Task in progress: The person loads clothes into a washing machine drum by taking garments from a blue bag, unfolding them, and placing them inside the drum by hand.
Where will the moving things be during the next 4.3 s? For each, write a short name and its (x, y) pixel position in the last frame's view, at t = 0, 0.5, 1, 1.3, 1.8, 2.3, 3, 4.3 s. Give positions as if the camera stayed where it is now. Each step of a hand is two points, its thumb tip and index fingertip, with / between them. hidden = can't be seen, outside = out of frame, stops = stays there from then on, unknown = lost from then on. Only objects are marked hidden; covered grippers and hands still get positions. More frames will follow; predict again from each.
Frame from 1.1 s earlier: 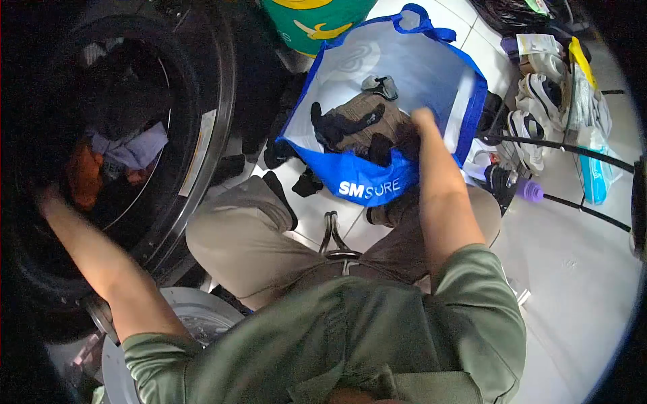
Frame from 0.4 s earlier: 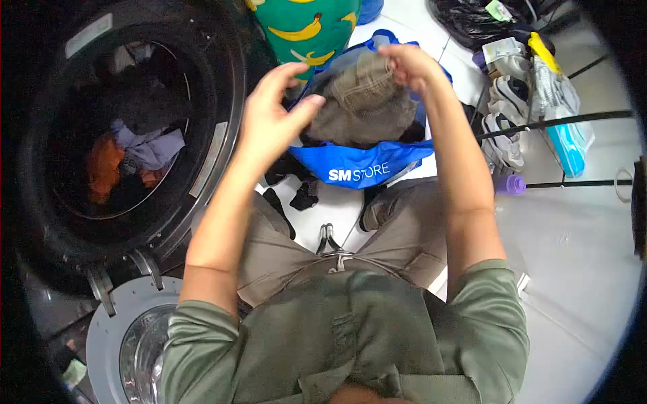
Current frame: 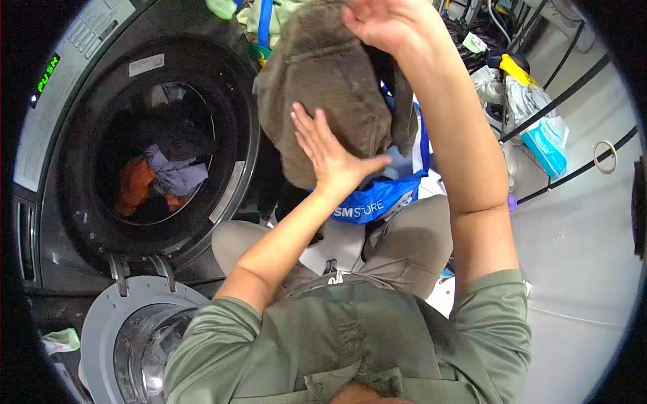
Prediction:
brown trousers: (329, 91) (309, 120) (317, 134) (317, 126) (325, 129) (341, 166) (344, 147) (343, 166)
left hand: (379, 156)/(317, 104) (221, 32)/(241, 28) (288, 13)/(300, 24) (292, 110)/(274, 93) (270, 101)/(278, 103) (324, 123)/(326, 119) (326, 97)/(328, 95) (344, 100)/(331, 96)
right hand: outside (353, 1)/(352, 3) (295, 26)/(293, 35) outside (336, 55)/(327, 56) (322, 163)/(320, 155) (359, 86)/(365, 84) (323, 143)/(310, 121)

